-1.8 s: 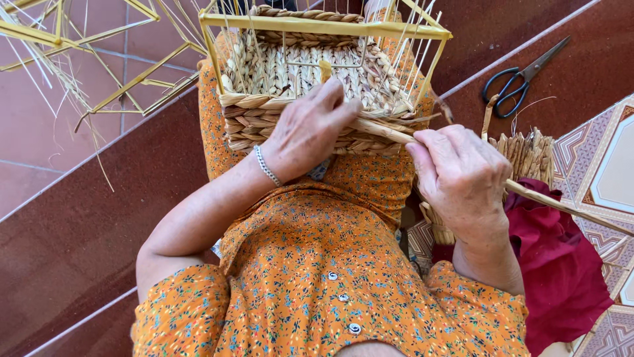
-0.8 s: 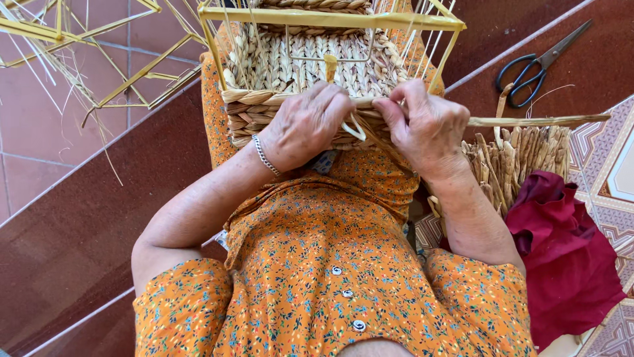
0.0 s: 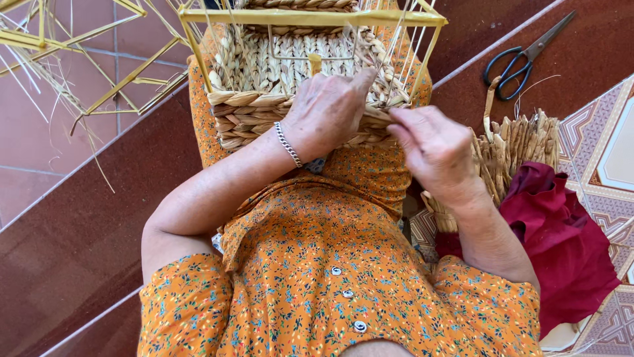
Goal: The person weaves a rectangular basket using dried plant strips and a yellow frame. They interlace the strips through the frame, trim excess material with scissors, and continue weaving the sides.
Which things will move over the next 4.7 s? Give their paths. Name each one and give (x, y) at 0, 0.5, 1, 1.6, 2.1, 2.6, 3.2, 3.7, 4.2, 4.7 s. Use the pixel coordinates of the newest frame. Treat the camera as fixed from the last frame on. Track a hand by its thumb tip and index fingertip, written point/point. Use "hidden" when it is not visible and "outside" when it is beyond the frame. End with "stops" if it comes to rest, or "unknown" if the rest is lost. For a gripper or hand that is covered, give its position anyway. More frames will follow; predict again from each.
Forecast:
woven basket with yellow frame: (309, 74) (310, 77) (306, 78) (307, 76) (305, 78) (310, 80) (329, 91) (332, 90) (333, 75) (312, 80)
long dried plant strip: (386, 117) (420, 179) (420, 189) (411, 180) (415, 203) (402, 183) (398, 205) (404, 209) (401, 186) (379, 152)
thin dried plant strip: (379, 120) (401, 124) (409, 116) (419, 105) (409, 113) (385, 107) (411, 154) (414, 153) (416, 134) hidden
curved dried plant strip: (489, 104) (489, 104) (489, 104) (489, 104) (489, 104) (489, 104) (489, 104) (489, 104) (513, 83) (380, 122)
left hand: (352, 98)/(365, 75) (383, 133)/(373, 109) (373, 113)/(384, 102) (374, 112)/(411, 78) (365, 116)/(413, 84) (349, 130)/(353, 119) (354, 116)/(352, 103) (351, 123)/(348, 115) (355, 126)/(365, 112) (346, 139)/(354, 126)
right hand: (390, 126)/(395, 110) (400, 112)/(411, 109) (412, 94)/(416, 91) (409, 109)/(406, 94) (425, 107)/(420, 106) (381, 103)/(414, 112) (482, 134)/(479, 135) (518, 152)/(520, 153) (504, 78)/(511, 74) (382, 124)/(394, 118)

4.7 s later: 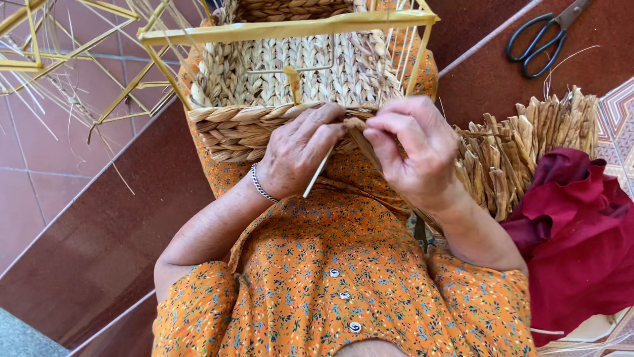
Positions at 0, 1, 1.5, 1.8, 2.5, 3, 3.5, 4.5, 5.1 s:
woven basket with yellow frame: (292, 79) (292, 79) (294, 79) (296, 79) (294, 84) (294, 80) (296, 72) (313, 95) (320, 101)
long dried plant strip: (369, 151) (432, 162) (492, 106) (516, 96) (463, 110) (430, 108) (418, 121) (418, 148) (461, 154)
curved dried plant strip: (359, 125) (427, 121) (417, 135) (403, 131) (421, 149) (456, 71) (433, 31) (422, 111) (476, 128)
left hand: (334, 138)/(340, 125) (359, 114)/(381, 84) (377, 121)/(378, 98) (353, 128)/(363, 116) (373, 111)/(391, 81) (387, 113)/(385, 98) (380, 101)/(384, 81) (390, 124)/(371, 122) (373, 122)/(373, 111)
right hand: (365, 123)/(377, 117) (412, 165)/(424, 142) (441, 103)/(447, 99) (389, 104)/(424, 103) (407, 156)/(417, 134) (469, 88)/(476, 82) (408, 81)/(398, 51) (433, 79)/(417, 85) (553, 123)/(553, 129)

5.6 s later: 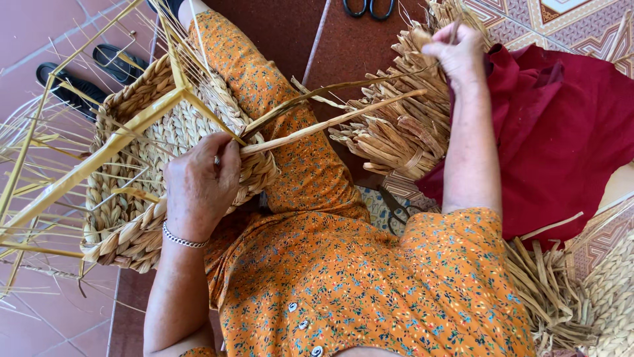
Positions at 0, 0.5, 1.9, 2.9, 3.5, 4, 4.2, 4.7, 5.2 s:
woven basket with yellow frame: (173, 159) (160, 148) (160, 146) (58, 150) (150, 79) (141, 92) (132, 88) (105, 100) (115, 94)
long dried plant strip: (332, 121) (338, 103) hidden outside (122, 109) (114, 118) (118, 103) (75, 135) (98, 125)
curved dried plant strip: (317, 92) (301, 73) hidden hidden hidden hidden hidden hidden hidden
thick dried plant strip: (431, 42) (415, 3) (341, 58) (72, 179) (178, 129) (160, 140) (163, 130) (148, 143) (155, 131)
left hand: (232, 143)/(231, 142) (235, 124)/(232, 117) (254, 121)/(242, 132) outside (85, 175)/(86, 177) (84, 177)/(64, 178) (88, 165)/(62, 153) (100, 165)/(78, 152) (90, 152)/(81, 146)
right hand: (422, 45)/(429, 40) outside (261, 101)/(257, 97) (138, 44)/(140, 33) outside (224, 7)/outside (145, 50)/(126, 43) (55, 124)/(61, 124) (88, 111)/(94, 107)

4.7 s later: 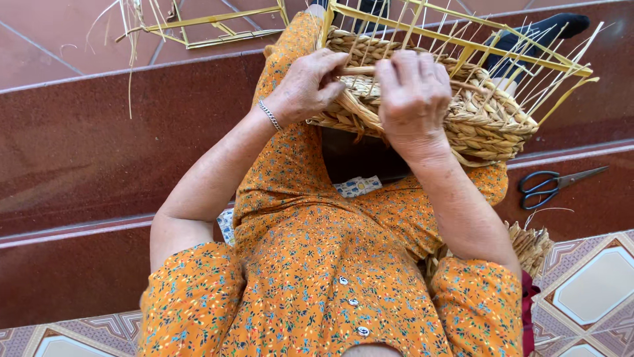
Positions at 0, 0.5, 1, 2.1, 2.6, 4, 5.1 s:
long dried plant strip: (371, 70) (381, 80) (358, 101) (379, 141) (373, 145) (402, 100) (382, 114)
thick dried plant strip: (381, 127) (396, 131) (395, 147) (457, 117) (458, 142) (424, 147) (395, 155)
left hand: (340, 87)/(345, 65) (347, 74)/(351, 66) (345, 69)/(345, 41) (353, 97)/(354, 86) (353, 74)/(355, 67) (384, 99)/(376, 86) (371, 78)/(365, 68)
right hand: (386, 61)/(388, 67) (392, 72)/(396, 74) (363, 102)/(380, 108) (375, 94)/(391, 86) (363, 95)/(378, 100) (399, 98)/(397, 97) (388, 116)/(396, 122)

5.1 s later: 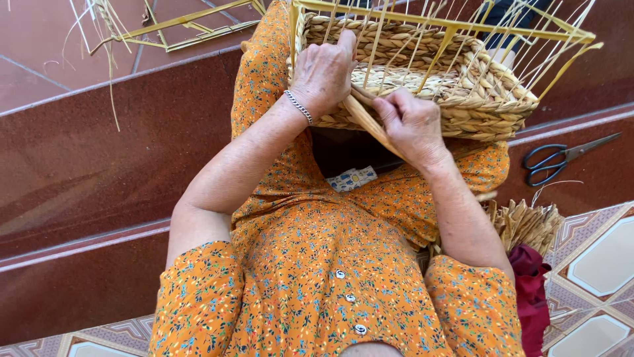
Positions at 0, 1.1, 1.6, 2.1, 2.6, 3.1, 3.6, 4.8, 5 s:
woven basket with yellow frame: (408, 79) (407, 75) (409, 76) (406, 80) (408, 79) (411, 83) (408, 83) (391, 105) (391, 106)
long dried plant strip: (369, 97) (391, 120) (381, 127) hidden hidden hidden hidden hidden hidden
thick dried plant strip: (386, 139) (493, 87) (449, 137) (442, 139) (419, 153) (415, 153) (410, 151) (380, 170) (380, 170)
left hand: (354, 59)/(345, 49) (366, 101)/(367, 76) (364, 69)/(359, 64) (366, 73)/(369, 69) (371, 112)/(378, 88) (368, 96)/(379, 85) (379, 70)/(377, 51) (342, 96)/(344, 91) (344, 95)/(346, 90)
right hand: (374, 99)/(384, 104) (411, 90)/(420, 72) (382, 92)/(396, 89) (394, 113)/(392, 104) (400, 80)/(414, 82) (390, 91)/(399, 85) (408, 104)/(411, 102) (520, 220)/(525, 223) (468, 220)/(477, 216)

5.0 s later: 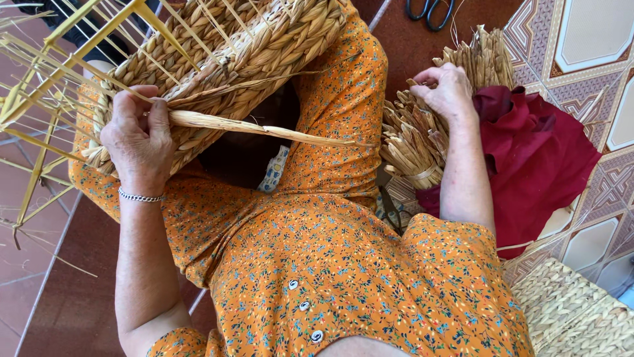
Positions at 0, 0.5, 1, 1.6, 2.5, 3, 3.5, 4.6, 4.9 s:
woven basket with yellow frame: (213, 69) (205, 53) (190, 44) (205, 37) (187, 40) (203, 42) (189, 42) (199, 43) (205, 44)
thick dried plant strip: (267, 131) (269, 113) (197, 98) (254, 75) outside (318, 39) outside (317, 6) (326, 9)
tapered dried plant strip: (421, 87) (212, 49) (266, 40) (263, 23) (252, 58) (246, 77) (232, 59) outside outside
left hand: (158, 103)/(154, 98) (164, 94)/(150, 82) (180, 102)/(173, 104) (185, 61)/(173, 44) (182, 71)/(176, 58) (188, 44)/(173, 43) (180, 37)/(105, 13) (185, 28)/(170, 32) (202, 32)/(205, 39)
right hand: (411, 92)/(416, 79) (251, 38)/(245, 25) (179, 77)/(183, 71) (237, 92)/(233, 73) (198, 46)/(200, 28) (221, 57)/(241, 48) (245, 53)/(233, 46) (196, 16)/(195, 14) (192, 18)/(175, 7)

